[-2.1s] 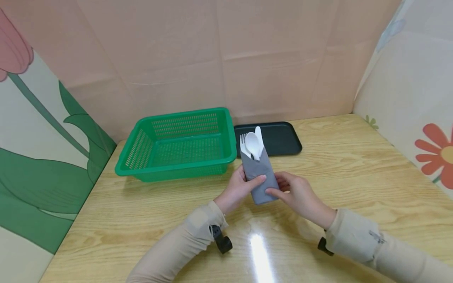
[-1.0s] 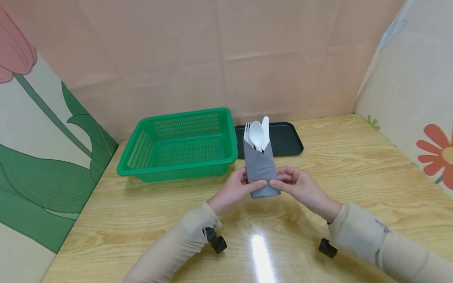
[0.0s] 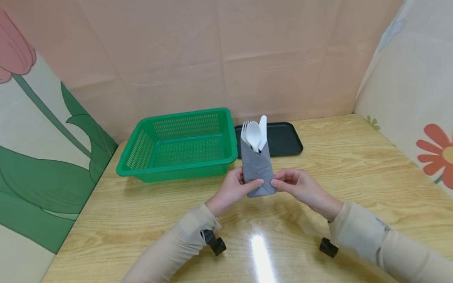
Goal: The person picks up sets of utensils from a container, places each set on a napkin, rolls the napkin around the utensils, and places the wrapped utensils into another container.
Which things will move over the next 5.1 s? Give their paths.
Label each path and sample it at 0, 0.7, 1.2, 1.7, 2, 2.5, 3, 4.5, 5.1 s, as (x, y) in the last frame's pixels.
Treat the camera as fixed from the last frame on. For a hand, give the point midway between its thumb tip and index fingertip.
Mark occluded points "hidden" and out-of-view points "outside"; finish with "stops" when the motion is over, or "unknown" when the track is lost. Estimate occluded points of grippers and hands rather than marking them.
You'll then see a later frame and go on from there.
gray napkin bundle with white utensils: (257, 160) (260, 163) (256, 158) (252, 156) (251, 156) (250, 155) (241, 149) (209, 128) (203, 117)
left hand: (269, 175) (272, 177) (269, 173) (267, 171) (265, 170) (264, 169) (255, 163) (224, 139) (216, 129)
right hand: (280, 182) (281, 175) (280, 176) (278, 179) (277, 182) (275, 181) (270, 161) (238, 148) (237, 149)

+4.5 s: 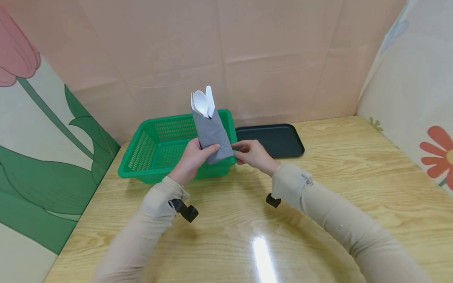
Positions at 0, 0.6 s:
gray napkin bundle with white utensils: (210, 130) (204, 119)
left hand: (225, 141) (217, 131)

